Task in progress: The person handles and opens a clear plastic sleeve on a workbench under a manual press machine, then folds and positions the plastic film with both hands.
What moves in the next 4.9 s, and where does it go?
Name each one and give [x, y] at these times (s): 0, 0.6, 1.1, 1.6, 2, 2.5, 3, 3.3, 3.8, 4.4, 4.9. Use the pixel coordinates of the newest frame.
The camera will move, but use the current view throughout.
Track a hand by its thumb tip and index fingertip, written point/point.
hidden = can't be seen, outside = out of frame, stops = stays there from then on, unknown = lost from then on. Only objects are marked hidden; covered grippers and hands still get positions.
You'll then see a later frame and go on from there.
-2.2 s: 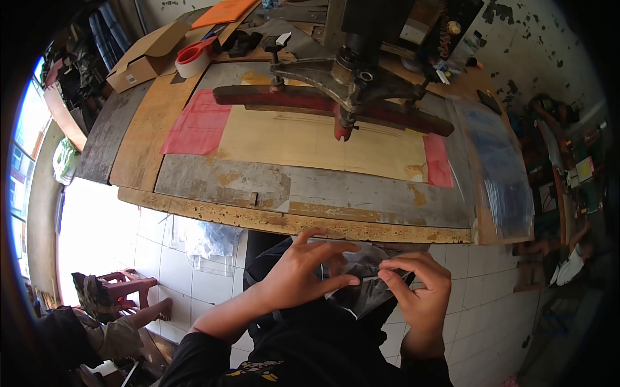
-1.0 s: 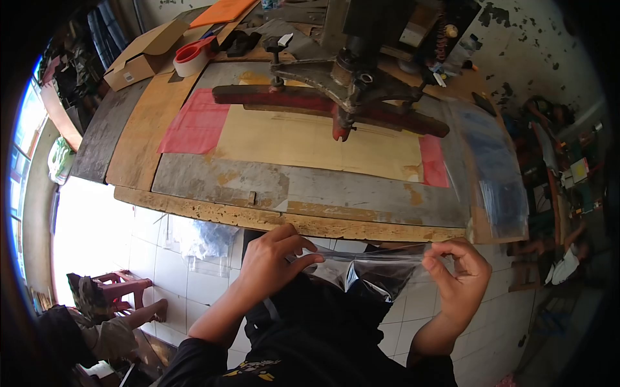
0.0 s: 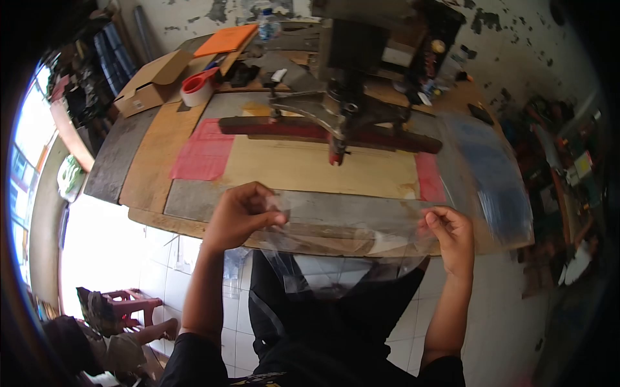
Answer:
clear plastic sleeve: [344, 247] [340, 245] [341, 239] [330, 249] [321, 261] [316, 280] [314, 282] [314, 282] [325, 282] stops
left hand: [283, 216]/[276, 202] [282, 200]/[277, 181] [284, 202]/[276, 182] [287, 210]/[281, 192] [295, 207]/[288, 192] [274, 192]/[263, 174] [308, 230]/[300, 197] [309, 230]/[312, 218] [304, 219]/[315, 220] stops
right hand: [428, 215]/[424, 212] [412, 204]/[411, 197] [413, 208]/[413, 196] [399, 250]/[408, 216] [347, 252]/[345, 229] [366, 308]/[355, 302] [343, 249]/[347, 239] [342, 250]/[344, 244] [348, 249]/[347, 241] stops

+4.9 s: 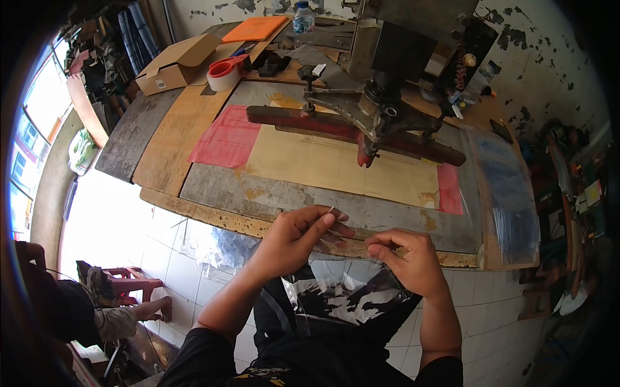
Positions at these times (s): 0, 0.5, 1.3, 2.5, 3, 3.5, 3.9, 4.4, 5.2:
clear plastic sleeve: [344, 283] [333, 271] [331, 270] [340, 291] [356, 288] stops
left hand: [331, 217]/[342, 221] [311, 196]/[323, 201] [294, 187]/[307, 189] [283, 207]/[298, 206] [285, 198]/[298, 198] [286, 202]/[297, 203] [277, 205]/[288, 207] stops
right hand: [374, 249]/[372, 243] [382, 260]/[387, 234] [402, 273]/[401, 263] [424, 270]/[418, 271] [444, 250]/[446, 248] [444, 248]/[448, 248] [444, 256]/[447, 255] [445, 257]/[449, 253] [450, 255]/[450, 237]

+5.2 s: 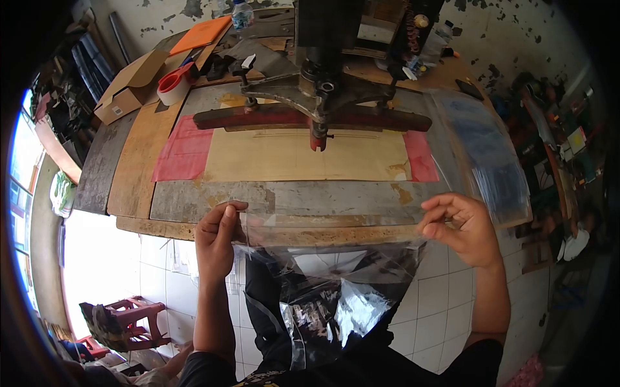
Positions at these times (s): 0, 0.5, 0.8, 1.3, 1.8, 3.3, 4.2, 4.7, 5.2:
clear plastic sleeve: [329, 279] [327, 276] [332, 280] [332, 238] [327, 218] [326, 194] [315, 199] stops
left hand: [230, 208]/[246, 209] [236, 208]/[250, 209] [249, 200]/[266, 200] [257, 161]/[257, 163] [244, 159]/[257, 151] [255, 144]/[256, 138] [255, 147]/[254, 140] stops
right hand: [426, 229]/[423, 210] [422, 218]/[421, 211] [429, 195]/[428, 192] [394, 156]/[396, 152] [384, 149]/[384, 146] [393, 154]/[381, 139] [392, 150]/[387, 144] [393, 152]/[380, 136] [393, 152]/[380, 137]

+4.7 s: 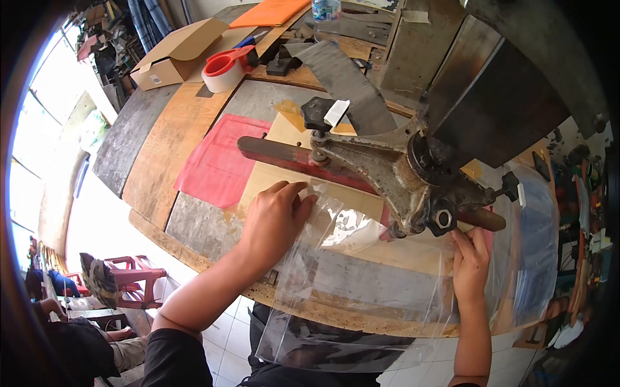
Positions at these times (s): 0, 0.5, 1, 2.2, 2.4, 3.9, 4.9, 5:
left hand: [311, 200]/[305, 186] [311, 200]/[306, 186] [313, 199]/[308, 189] [312, 199]/[308, 189] [312, 199]/[308, 190] [314, 200]/[309, 188] [209, 267]/[205, 242] [208, 282]/[190, 244]
right hand: [460, 245]/[455, 225] [459, 245]/[454, 226] [460, 244]/[455, 228] [459, 245]/[455, 226] [460, 246]/[456, 227] [459, 244]/[456, 228] [491, 307]/[492, 301] [496, 310]/[496, 303]

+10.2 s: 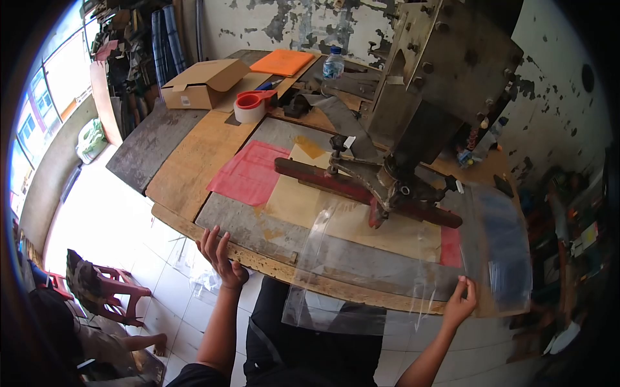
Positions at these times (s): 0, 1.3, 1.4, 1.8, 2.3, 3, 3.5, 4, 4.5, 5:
clear plastic sleeve: [363, 266] [382, 304] [377, 292] [369, 280] stops
left hand: [235, 260]/[225, 233] [293, 246]/[290, 228] [313, 246]/[314, 234] [305, 232]/[315, 240] [309, 239]/[310, 245] stops
right hand: [464, 278]/[462, 278] [462, 282]/[463, 274] [460, 280]/[461, 273] [449, 273]/[446, 271] stops

